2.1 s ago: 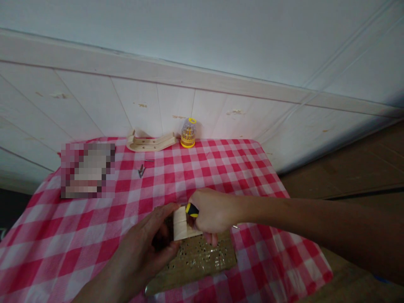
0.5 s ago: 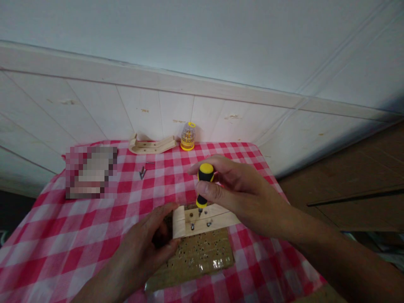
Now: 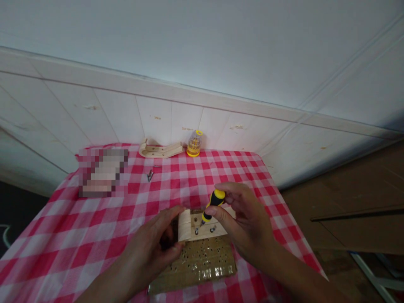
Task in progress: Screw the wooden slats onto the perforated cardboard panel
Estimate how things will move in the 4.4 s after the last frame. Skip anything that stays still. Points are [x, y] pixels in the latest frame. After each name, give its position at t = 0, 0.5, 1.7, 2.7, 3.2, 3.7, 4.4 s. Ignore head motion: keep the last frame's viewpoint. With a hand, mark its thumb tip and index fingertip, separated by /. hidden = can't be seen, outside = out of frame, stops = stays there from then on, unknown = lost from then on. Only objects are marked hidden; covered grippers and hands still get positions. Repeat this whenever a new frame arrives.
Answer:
yellow and black screwdriver: [212, 208] [206, 209] [207, 217] [211, 215] stops
right hand: [208, 207]/[213, 194] [201, 206]/[205, 194] [212, 220]/[202, 201] [214, 219]/[210, 199] [215, 222]/[212, 200] [210, 216]/[209, 197] [214, 217]/[213, 197]

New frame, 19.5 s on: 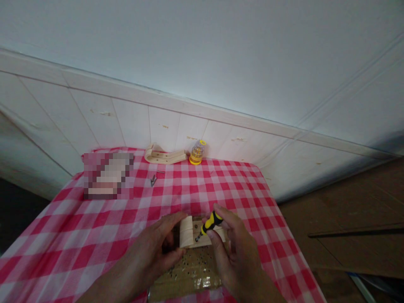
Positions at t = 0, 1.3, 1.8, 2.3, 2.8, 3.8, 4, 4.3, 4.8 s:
right hand: [216, 230]/[214, 208] [214, 225]/[216, 205] [214, 225]/[213, 207] [217, 231]/[213, 209] [214, 225]/[216, 204] [214, 227]/[215, 208] [216, 222]/[219, 201] [211, 220]/[215, 202] [213, 223]/[216, 207]

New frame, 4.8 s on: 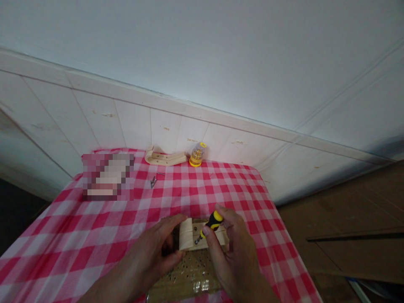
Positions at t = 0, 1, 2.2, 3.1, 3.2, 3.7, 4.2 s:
yellow and black screwdriver: [211, 223] [209, 222] [209, 221] [253, 191] [251, 195] [227, 212] [218, 212]
curved wooden slat piece: [203, 239] [203, 238] [201, 235] [215, 232] [212, 239] [199, 244] [199, 247]
perforated cardboard panel: [192, 264] [192, 264] [192, 264] [190, 255] [187, 258] [182, 244] [182, 248]
left hand: [176, 249]/[187, 218] [175, 248]/[187, 218] [183, 244]/[188, 214] [180, 234]/[195, 212] [178, 231]/[196, 210] [192, 217]/[208, 212] [188, 215]/[195, 216]
right hand: [213, 226]/[215, 209] [210, 225]/[211, 207] [209, 220]/[209, 205] [252, 189]/[262, 176] [253, 189]/[261, 179] [227, 207]/[236, 194] [217, 213]/[228, 200]

